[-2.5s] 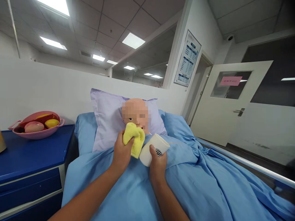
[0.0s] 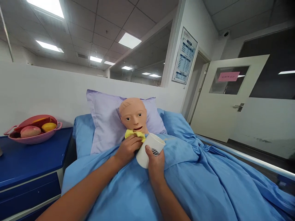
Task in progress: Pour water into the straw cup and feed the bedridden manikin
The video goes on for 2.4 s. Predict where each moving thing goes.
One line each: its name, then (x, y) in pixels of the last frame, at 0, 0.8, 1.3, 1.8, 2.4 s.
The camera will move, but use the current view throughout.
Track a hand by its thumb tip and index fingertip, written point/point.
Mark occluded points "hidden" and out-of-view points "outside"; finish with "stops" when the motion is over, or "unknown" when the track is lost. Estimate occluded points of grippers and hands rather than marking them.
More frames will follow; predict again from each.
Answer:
yellow cloth: (136, 134) (133, 140) (51, 145) (16, 167) (21, 161)
white straw cup with black logo: (150, 150) (149, 151) hidden hidden (40, 145)
left hand: (141, 144)/(146, 142) (128, 145)/(136, 142) (45, 139)/(54, 139) (3, 163)/(9, 162) (8, 158)/(14, 156)

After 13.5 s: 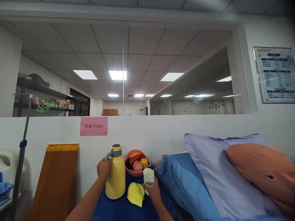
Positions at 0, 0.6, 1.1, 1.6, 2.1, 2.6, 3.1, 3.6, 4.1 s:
white straw cup with black logo: (149, 180) (143, 201) outside outside outside outside outside outside outside
yellow thermos jug with grey handle: (111, 174) (103, 178) (89, 189) (104, 191) (112, 193) (118, 193) (129, 194) (132, 199) (116, 201)
right hand: (144, 183)/(151, 176) (135, 204)/(144, 193) outside/(139, 212) outside outside outside outside outside outside

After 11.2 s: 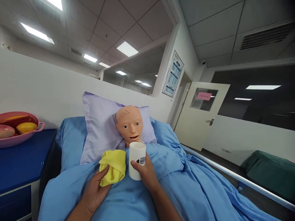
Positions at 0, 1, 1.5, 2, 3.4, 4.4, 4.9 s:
yellow cloth: (113, 166) (113, 168) (113, 168) (113, 169) (112, 172) (112, 174) (112, 175)
left hand: (111, 166)/(111, 156) (109, 165)/(113, 158) (108, 165)/(114, 158) (109, 166)/(114, 159) (109, 168)/(112, 160) stops

